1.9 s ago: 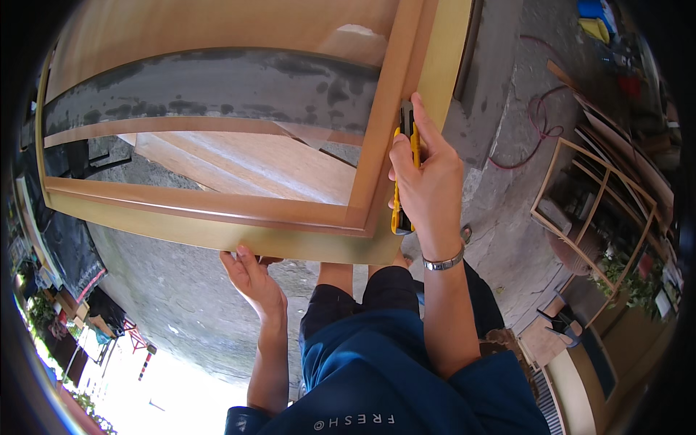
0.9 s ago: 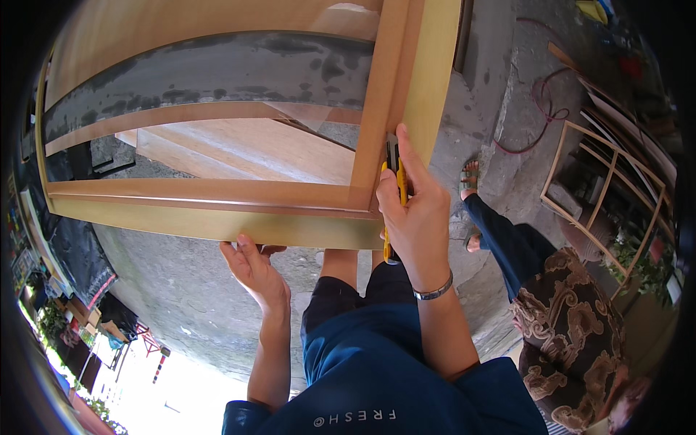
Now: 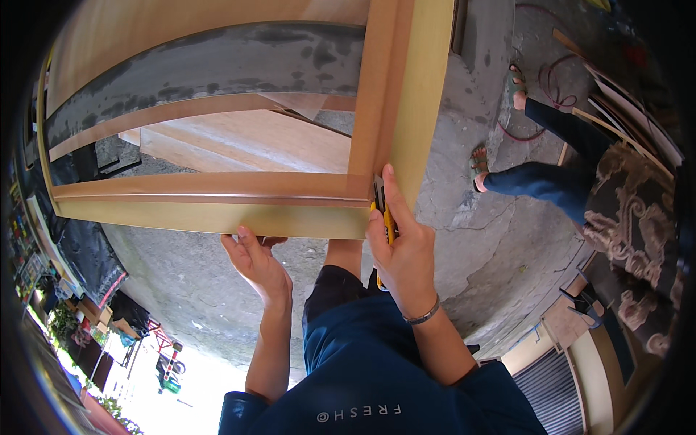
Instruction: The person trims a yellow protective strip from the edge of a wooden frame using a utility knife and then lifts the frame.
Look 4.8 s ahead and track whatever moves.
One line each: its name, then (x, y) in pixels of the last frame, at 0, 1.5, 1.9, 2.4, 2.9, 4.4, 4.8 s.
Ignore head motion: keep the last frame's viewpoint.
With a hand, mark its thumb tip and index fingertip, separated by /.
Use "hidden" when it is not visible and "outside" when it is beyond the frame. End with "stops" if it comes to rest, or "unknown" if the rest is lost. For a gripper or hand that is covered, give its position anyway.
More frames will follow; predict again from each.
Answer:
yellow and black utility knife: (382, 226) (432, 238) (476, 234) (512, 229) (537, 215) (616, 98) (607, 39)
left hand: (237, 227)/(238, 214) (332, 223)/(299, 202) (368, 196)/(358, 151) (361, 191)/(345, 143) (361, 135)/(338, 77) outside unknown
right hand: (378, 216)/(391, 169) (426, 236)/(444, 195) (473, 220)/(490, 179) (514, 214)/(523, 180) (540, 198)/(545, 167) (611, 86)/(604, 54) (601, 30)/(589, 7)

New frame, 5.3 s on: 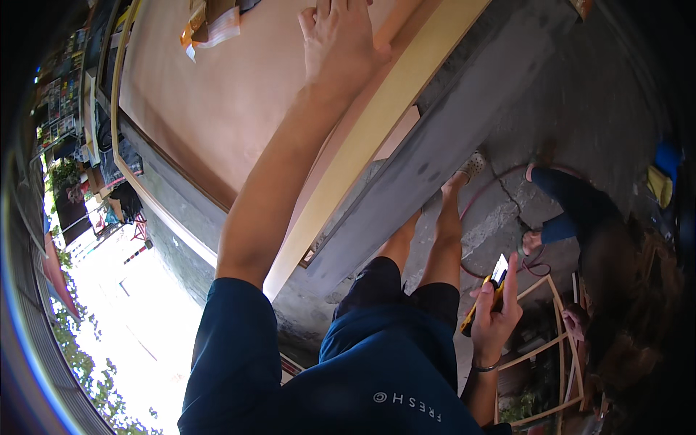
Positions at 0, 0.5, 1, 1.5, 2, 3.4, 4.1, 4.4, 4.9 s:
yellow and black utility knife: (486, 296) (574, 246) (624, 189) (640, 99) hidden hidden outside outside outside
left hand: (387, 39)/(372, 1) outside outside unknown
right hand: (491, 282)/(516, 252) (579, 234)/(595, 205) (625, 184)/(633, 158) (637, 91)/(637, 70) unknown

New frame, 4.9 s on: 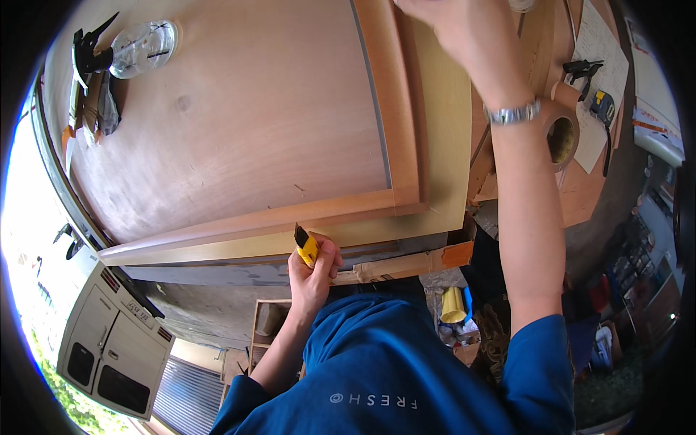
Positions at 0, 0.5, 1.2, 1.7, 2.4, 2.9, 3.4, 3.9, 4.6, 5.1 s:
yellow and black utility knife: (309, 250) (309, 246) (255, 52) outside outside outside outside outside outside outside
left hand: (330, 242)/(332, 248) (329, 240)/(331, 247) (268, 61)/(248, 48) outside outside outside outside outside outside outside
right hand: (417, 4)/(431, 11) (425, 145)/(438, 153) (433, 175)/(443, 178) outside unknown

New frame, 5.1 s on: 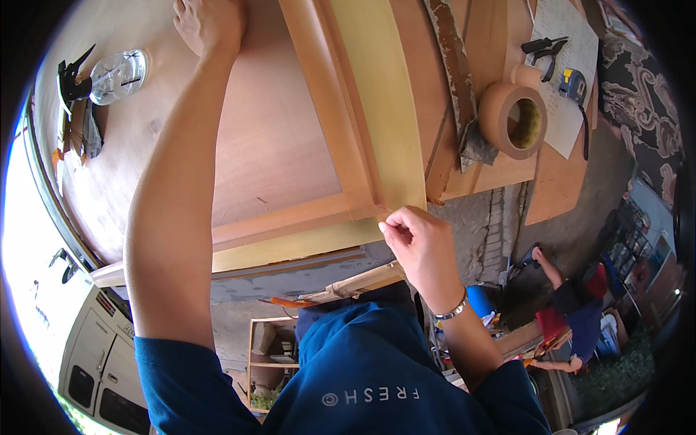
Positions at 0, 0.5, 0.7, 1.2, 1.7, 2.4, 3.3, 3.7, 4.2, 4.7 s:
yellow and black utility knife: outside outside outside outside outside outside (129, 155) (182, 343) (187, 333) (194, 333)
left hand: outside outside outside outside (237, 3)/outside (241, 8)/outside (143, 161)/(115, 154) (185, 341)/(172, 336) (192, 335)/(184, 329) (198, 334)/(192, 329)
right hand: (386, 220)/(397, 224) (381, 193)/(393, 197) (372, 144)/(384, 148) outside unknown

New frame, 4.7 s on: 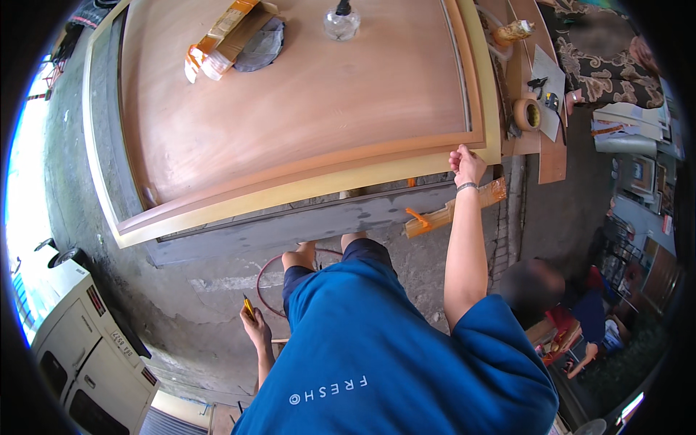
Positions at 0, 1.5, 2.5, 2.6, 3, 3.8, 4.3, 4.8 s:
yellow and black utility knife: (249, 310) (161, 320) (103, 279) (100, 270) (83, 242) (60, 154) (71, 125) (68, 105)
left hand: (256, 310)/(247, 305) (164, 320)/(160, 316) (105, 280)/(103, 277) (101, 272)/(99, 269) (84, 243)/(85, 240) (60, 153)/(62, 153) (84, 56)/(86, 51) (107, 36)/(111, 26)
right hand: (460, 143)/(458, 149) (233, 192)/(234, 197) (141, 225)/(141, 230) (132, 230)/(133, 236) (75, 218)/(78, 224) (57, 155)/(62, 148) (68, 125)/(76, 122) (66, 103)/(72, 104)

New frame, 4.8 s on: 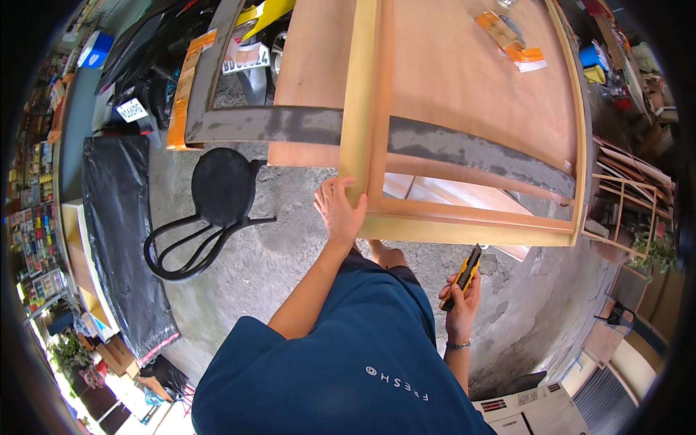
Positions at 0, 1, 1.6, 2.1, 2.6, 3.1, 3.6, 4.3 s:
yellow and black utility knife: (462, 277) (481, 336) (553, 351) (526, 343) (568, 284) (622, 170) (606, 137) (600, 41)
left hand: (361, 196)/(350, 181) (460, 212)/(463, 207) (516, 314)/(516, 310) (573, 292)/(571, 288) (573, 204)/(566, 202) (578, 163)/(575, 166) (576, 55)/(572, 56) (562, 13)/(563, 17)
right hand: (454, 284)/(466, 267) (485, 333)/(485, 330) (552, 352)/(554, 348) (527, 339)/(524, 341) (568, 279)/(565, 283) (622, 170)/(622, 170) (605, 133)/(603, 136) (601, 42)/(600, 43)

